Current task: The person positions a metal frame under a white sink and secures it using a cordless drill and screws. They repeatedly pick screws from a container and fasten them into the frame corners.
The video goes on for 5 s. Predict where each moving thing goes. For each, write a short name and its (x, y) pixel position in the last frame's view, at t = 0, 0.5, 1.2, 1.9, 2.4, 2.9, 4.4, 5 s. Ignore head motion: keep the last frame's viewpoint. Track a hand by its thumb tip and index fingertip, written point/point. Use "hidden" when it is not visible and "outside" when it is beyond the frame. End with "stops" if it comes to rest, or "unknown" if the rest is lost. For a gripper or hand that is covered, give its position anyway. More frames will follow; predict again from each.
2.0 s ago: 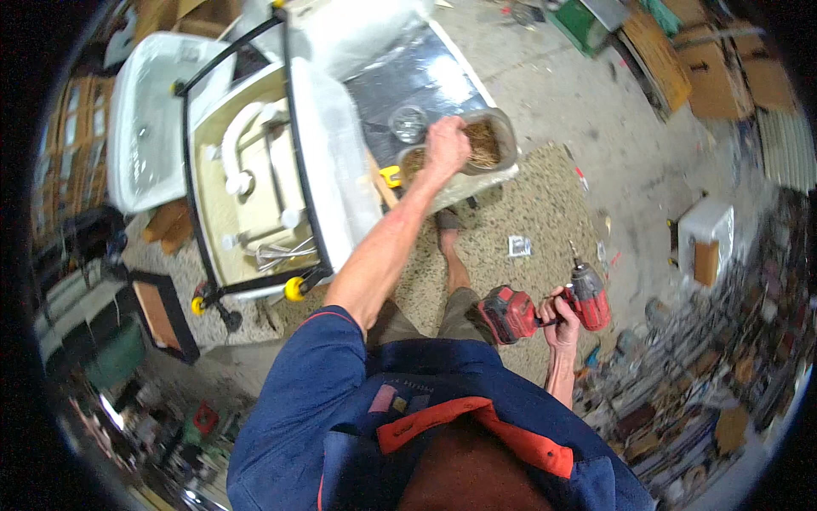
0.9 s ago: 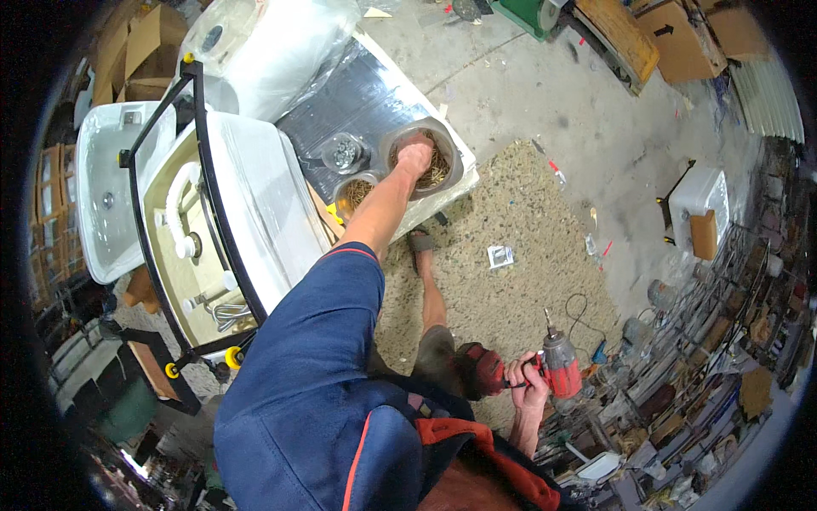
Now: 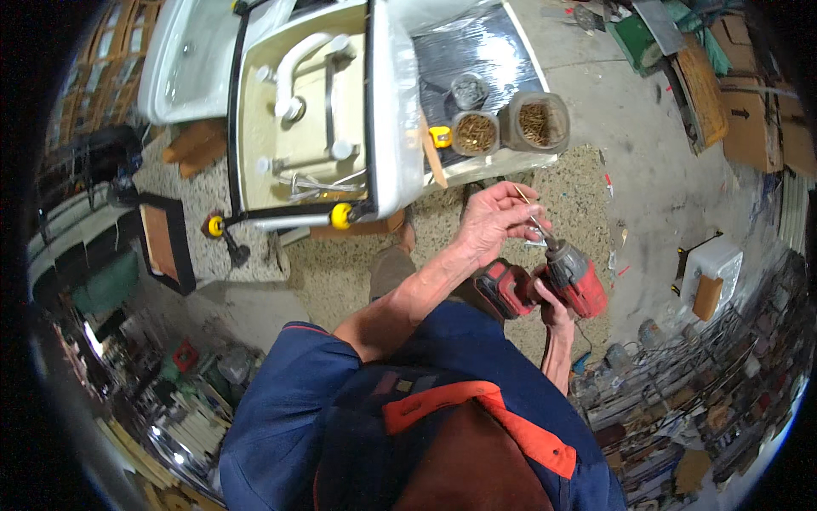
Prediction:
red cordless impact driver: (571, 282) (515, 289) (415, 175) (398, 148) (394, 142) (404, 151) (502, 148) (593, 290)
long brass screw: (523, 197) (413, 220) (373, 150) (385, 152) hidden hidden hidden hidden
left hand: (533, 204)/(534, 194) (422, 228)/(425, 217) (359, 157)/(379, 148) (364, 165)/(387, 150) (391, 159)/(394, 165) (420, 176)/(408, 175) (368, 131)/(363, 112) (534, 134)/(537, 129)
right hand: (534, 286)/(540, 271) (476, 294)/(484, 274) (401, 212)/(402, 172) (397, 189)/(421, 173) (408, 176)/(428, 170) (414, 182)/(418, 158) (472, 194)/(479, 192) (567, 288)/(566, 282)

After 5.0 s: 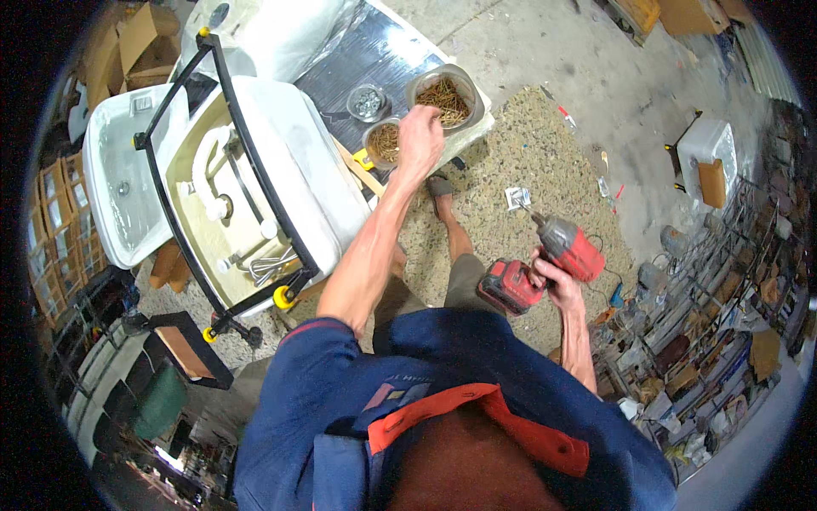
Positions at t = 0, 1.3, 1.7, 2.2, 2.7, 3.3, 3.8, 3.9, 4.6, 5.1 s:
red cordless impact driver: (567, 253) (540, 235) (523, 232) (524, 233) (537, 238) (552, 249) (562, 219) (560, 218) (257, 431) (192, 389)
thin wooden strip: (359, 170) (359, 170) (359, 170) (359, 170) (364, 176) (366, 185) (363, 279) (311, 298) (161, 358) (188, 266)
long brass screw: (438, 115) (471, 189) (439, 198) (437, 199) (470, 193) (495, 203) (465, 162) (468, 159) (124, 353) (97, 312)
left hand: (436, 121)/(438, 114) (465, 185)/(459, 163) (441, 196)/(433, 175) (440, 200)/(441, 191) (397, 195)/(383, 199) (409, 232)/(396, 229) (395, 348)/(393, 341) (378, 358)/(373, 352) (193, 387)/(186, 371) (197, 289)/(197, 272)
right hand: (537, 263)/(535, 255) (508, 247)/(506, 240) (494, 248)/(494, 241) (489, 251)/(486, 242) (506, 262)/(497, 250) (522, 263)/(516, 255) (522, 243)/(518, 228) (515, 249)/(507, 228) (234, 400)/(228, 384) (194, 364)/(186, 349)

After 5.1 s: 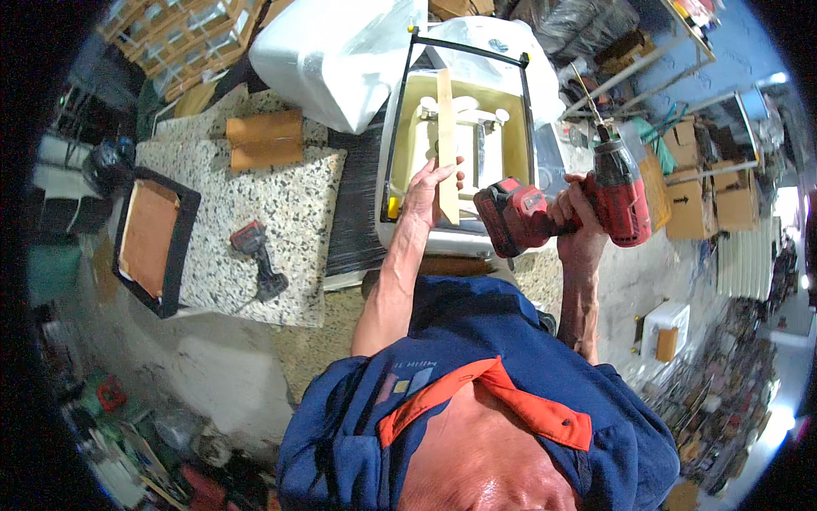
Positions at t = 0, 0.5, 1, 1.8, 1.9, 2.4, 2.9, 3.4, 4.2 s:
red cordless impact driver: (617, 195) (578, 132) (518, 120) (499, 115) (500, 115) (499, 117) (495, 113) stops
thin wooden strip: (447, 144) (435, 143) (423, 146) (412, 143) (413, 140) (410, 143) (421, 137) (400, 145) (393, 146)
long brass screw: (578, 78) (533, 54) (489, 60) (470, 60) (471, 60) (469, 60) (467, 59) (459, 57) (459, 59)
left hand: (451, 165)/(456, 157) (430, 157)/(431, 150) (414, 173)/(414, 159) (403, 165)/(403, 156) (411, 158)/(411, 152) (413, 146)/(404, 145) (406, 157)/(411, 152) (397, 158)/(398, 153) (386, 164)/(393, 158)
right hand: (570, 191)/(569, 178) (541, 132)/(539, 129) (494, 122)/(498, 125) (476, 121)/(479, 115) stops

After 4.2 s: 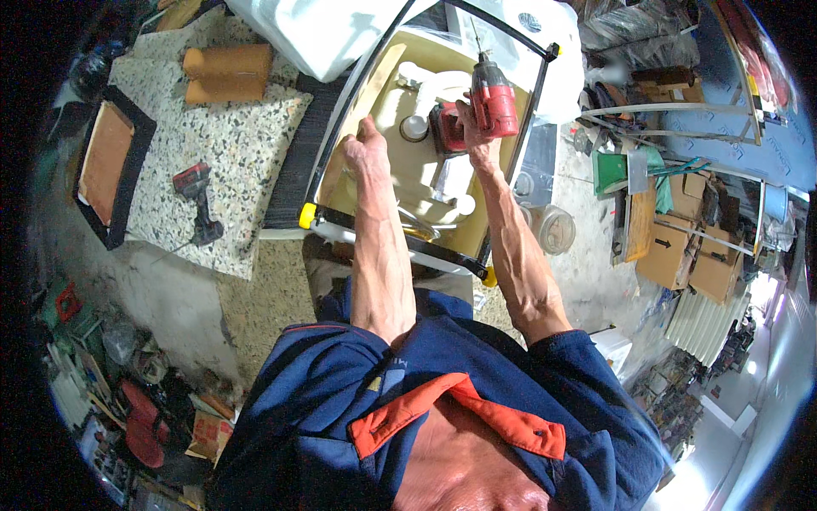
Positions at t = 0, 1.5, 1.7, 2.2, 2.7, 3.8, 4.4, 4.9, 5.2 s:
red cordless impact driver: (489, 102) (499, 107) (482, 104) (456, 104) (441, 96) (390, 63) (391, 64) stops
long brass screw: (474, 27) (420, 69) (394, 82) (375, 98) (370, 100) hidden hidden hidden hidden
left hand: (349, 125)/(361, 118) (351, 122)/(351, 107) (358, 122)/(353, 108) (361, 119)/(364, 104) stops
right hand: (459, 109)/(469, 99) (466, 128)/(468, 118) (455, 131)/(458, 124) (441, 131)/(442, 113) (433, 125)/(425, 105) (404, 85)/(404, 78) stops

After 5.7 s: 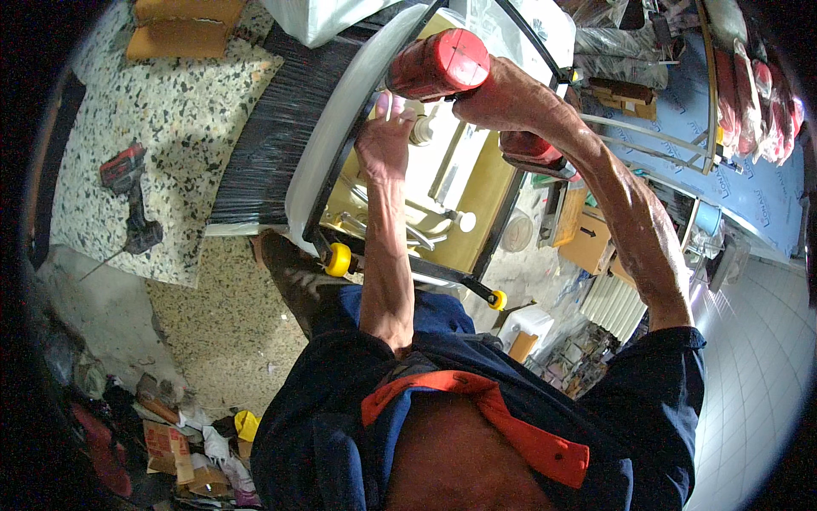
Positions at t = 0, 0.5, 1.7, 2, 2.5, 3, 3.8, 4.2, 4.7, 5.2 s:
red cordless impact driver: (444, 72) (436, 74) (425, 70) (409, 53) (603, 237) (507, 356) (446, 379) (454, 373) (461, 367) (517, 339)
left hand: (374, 119)/(380, 90) (375, 115)/(375, 96) (379, 114)/(372, 91) (405, 144)/(396, 126) (483, 198)/(488, 161) (510, 268)/(505, 257) (477, 209)/(475, 207) (458, 195)/(456, 191) (473, 210)/(472, 205) (566, 279)/(566, 279)
right hand: (465, 93)/(455, 85) (459, 100)/(450, 88) (455, 90)/(444, 83) (445, 92)/(445, 84) (572, 252)/(573, 250) (495, 347)/(494, 341) (441, 366)/(438, 366) (452, 359)/(449, 357) (459, 356)/(455, 352) (517, 332)/(511, 326)

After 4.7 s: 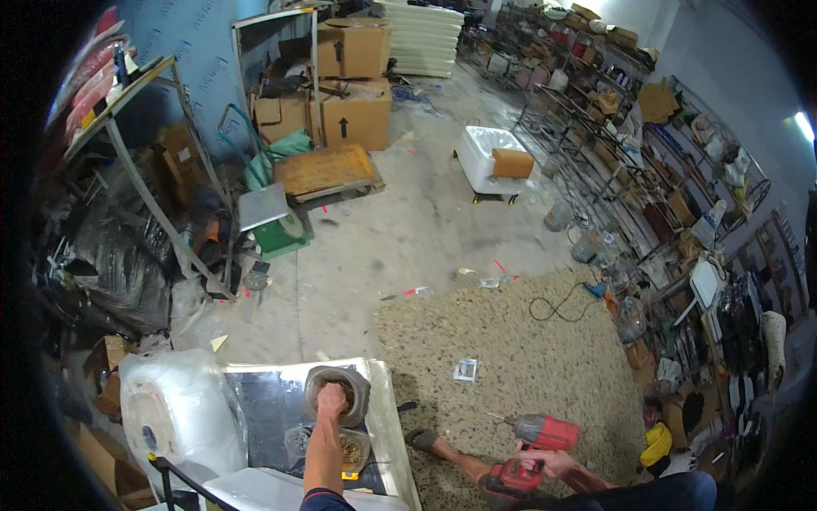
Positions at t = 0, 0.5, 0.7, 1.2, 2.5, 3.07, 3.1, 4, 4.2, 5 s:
red cordless impact driver: (544, 436) (472, 453) (449, 496) outside hidden hidden hidden hidden hidden hidden
long brass screw: hidden (330, 422) outside hidden hidden hidden hidden hidden hidden hidden
left hand: (343, 400)/(339, 397) (329, 418)/(329, 414) outside unknown
right hand: (523, 453)/(518, 453) (451, 482)/(449, 474) outside/(418, 507) outside unknown

